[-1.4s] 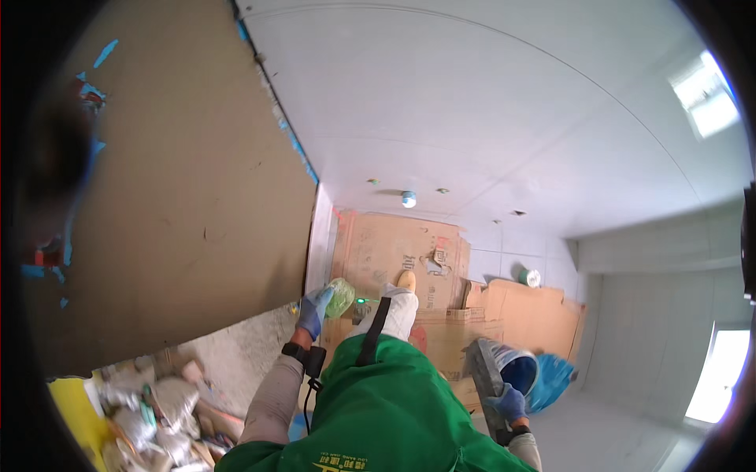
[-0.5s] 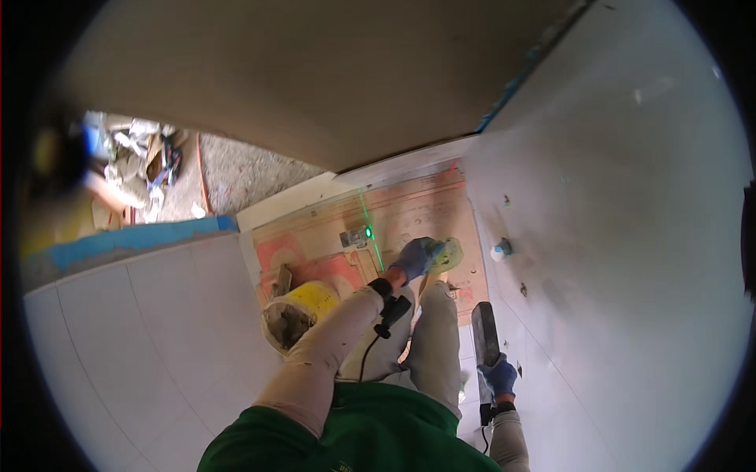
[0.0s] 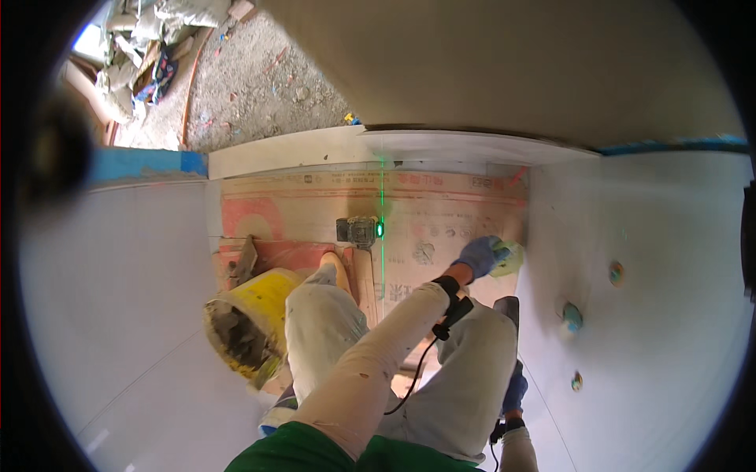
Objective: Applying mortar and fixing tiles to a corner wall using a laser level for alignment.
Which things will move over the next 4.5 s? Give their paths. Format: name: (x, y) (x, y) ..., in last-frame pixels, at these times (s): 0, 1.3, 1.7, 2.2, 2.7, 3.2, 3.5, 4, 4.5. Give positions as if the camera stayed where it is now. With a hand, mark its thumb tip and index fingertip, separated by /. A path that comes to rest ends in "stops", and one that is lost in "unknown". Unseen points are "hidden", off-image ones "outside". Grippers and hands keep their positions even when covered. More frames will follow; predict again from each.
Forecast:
green plastic cup of tile spacers: (508, 258) (448, 231) (451, 238) stops
grey rectangular rubber tile float: (507, 316) (459, 292) (475, 304) (482, 202) (482, 171) (485, 175) (485, 176) (458, 177) (447, 173)
left hand: (510, 251)/(500, 247) (454, 238)/(447, 223) (405, 221)/(390, 196) (335, 153)/(329, 136) (324, 139)/(324, 133) (317, 141)/(313, 135) (337, 141)/(349, 132) (346, 149)/(338, 112) (352, 147)/(346, 115)
right hand: (501, 370)/(513, 365) (449, 331)/(462, 325) (460, 312)/(478, 312) (491, 195)/(501, 194) (492, 167)/(499, 168) (491, 170)/(501, 170) (504, 174)/(516, 174) (477, 166)/(487, 164) (468, 166)/(480, 167)

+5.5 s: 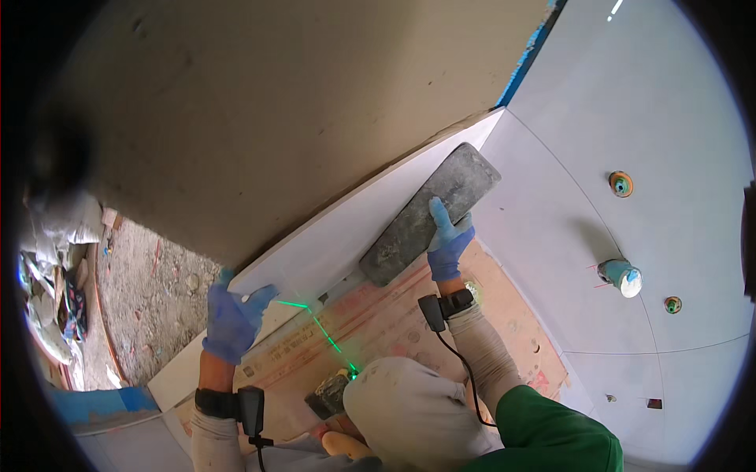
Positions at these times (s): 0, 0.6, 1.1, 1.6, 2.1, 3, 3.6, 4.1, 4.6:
grey rectangular rubber tile float: (430, 214) (459, 202) (453, 192) (452, 195) (418, 207) (526, 346) (524, 343) (527, 317) (527, 317)
left hand: (271, 305)/(260, 280) (268, 286)/(263, 283) (273, 278)/(268, 270) (268, 281)/(263, 276) (255, 277)/(249, 260) (274, 272)/(271, 263) (261, 273)/(258, 262) (276, 268)/(268, 259) (278, 269)/(261, 259)
right hand: (436, 200)/(446, 192) (474, 185)/(477, 181) (468, 170)/(473, 171) (470, 180)/(476, 179) (413, 196)/(424, 190) (522, 331)/(526, 322) (526, 327)/(535, 319) (463, 290)/(466, 292) (465, 292)/(468, 294)

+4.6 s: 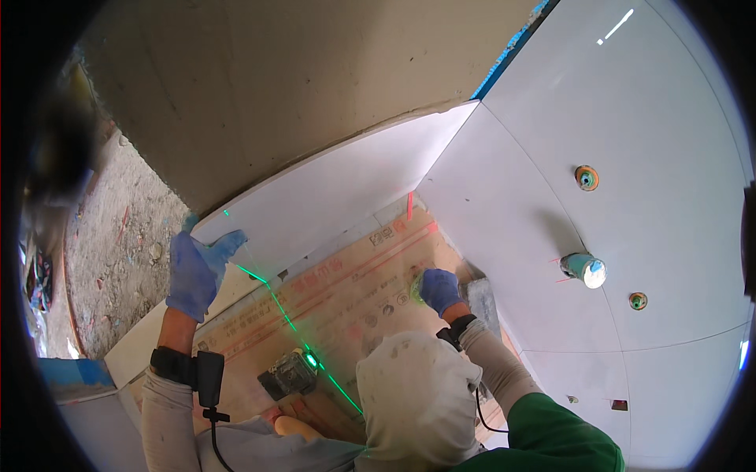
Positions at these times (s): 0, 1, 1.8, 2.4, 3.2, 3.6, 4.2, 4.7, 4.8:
grey rectangular rubber tile float: (483, 309) (483, 309) (483, 309) (483, 309) (490, 332) (483, 330) stops
small white tile spacer: hidden (432, 285) (466, 185) (501, 152) (467, 104) hidden hidden hidden hidden
left hand: (240, 234)/(224, 224) (233, 236)/(225, 221) (460, 189)/(461, 186) (493, 153)/(495, 150) (466, 105)/(469, 109) (467, 104)/(467, 112) stops
right hand: (423, 281)/(426, 283) (440, 279)/(436, 283) (469, 195)/(461, 195) (504, 159)/(501, 162) (494, 289)/(492, 281) (493, 317)/(488, 313) (494, 320)/(490, 316) stops

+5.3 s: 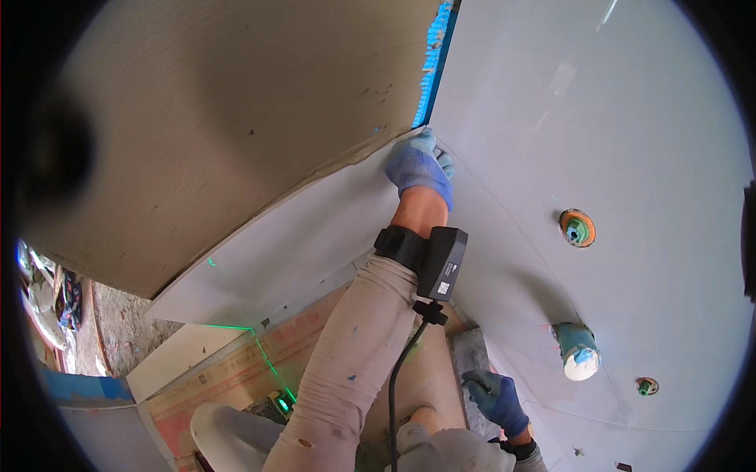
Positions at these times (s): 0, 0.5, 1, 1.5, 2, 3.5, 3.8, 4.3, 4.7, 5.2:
left hand: (423, 130)/(422, 138) (426, 136)/(426, 137) (429, 135)/(431, 138) (427, 125)/(425, 131) (431, 132)/(427, 143) (438, 141)/(433, 153) (454, 152)/(448, 171) (301, 345)/(297, 353) (282, 363)/(282, 372) (287, 374)/(287, 382)
right hand: (472, 387)/(468, 380) (477, 394)/(473, 387) (475, 393)/(472, 387) (474, 394)/(472, 387) (479, 399)/(475, 393) (481, 403)/(476, 397) (486, 396)/(483, 392) (423, 347)/(426, 342) (413, 338)/(417, 335) (413, 340)/(418, 337)

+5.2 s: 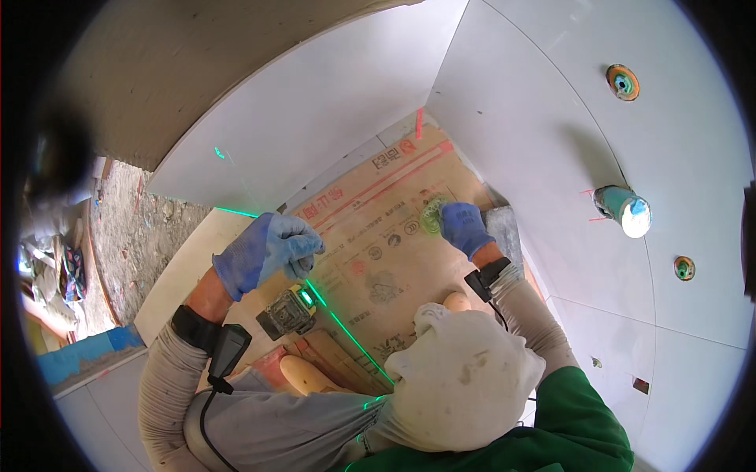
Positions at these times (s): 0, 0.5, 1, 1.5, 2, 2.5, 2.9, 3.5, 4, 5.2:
green plastic cup of tile spacers: (432, 217) (432, 217) (432, 217) (434, 218) (435, 219) (398, 222) stops
grey rectangular rubber tile float: (504, 242) (504, 242) (504, 242) (504, 242) (504, 242) (518, 269) (504, 258) (447, 152) (444, 146) (469, 224)
left hand: (317, 241)/(315, 254) (326, 249)/(325, 261) (397, 222)/(387, 222) (446, 214)/(449, 217) (389, 205)/(392, 211) (369, 145)/(362, 145) (382, 142)/(375, 143) (382, 150)/(377, 152) stops
right hand: (439, 218)/(444, 217) (435, 211)/(437, 210) (456, 206)/(451, 210) (453, 218)/(446, 221) (454, 226)/(459, 211) (501, 281)/(532, 255) (489, 288)/(519, 253) (444, 188)/(454, 152) (444, 183)/(452, 148) (496, 245)/(463, 238)

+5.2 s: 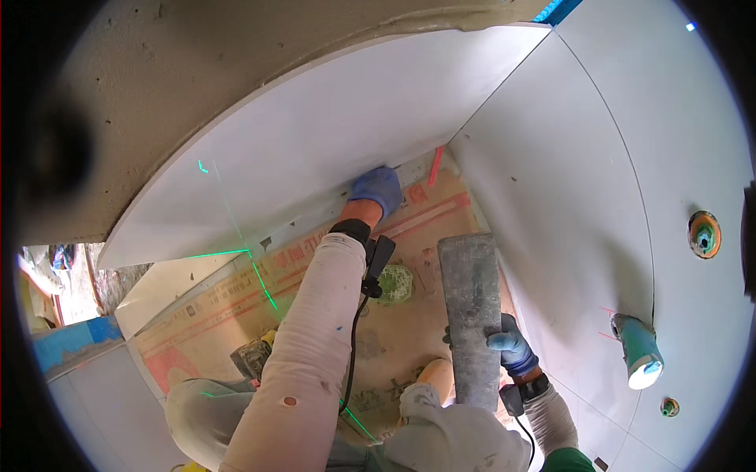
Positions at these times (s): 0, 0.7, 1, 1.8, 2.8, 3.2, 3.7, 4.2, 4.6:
grey rectangular rubber tile float: (472, 321) (473, 259) (457, 232) (462, 226) (478, 285) (476, 284) stops
left hand: (391, 187)/(387, 184) (393, 185)/(391, 183) (393, 187)/(390, 185) (398, 186)/(395, 184) (436, 157)/(437, 160) (439, 141)/(442, 142) (443, 135)/(448, 137) (445, 135)/(451, 136) (445, 130)/(451, 132)
right hand: (496, 342)/(462, 314) (467, 276)/(495, 241) (459, 254)/(482, 218) (462, 246)/(489, 211) (476, 311)/(500, 278) (471, 312)/(496, 280) stops

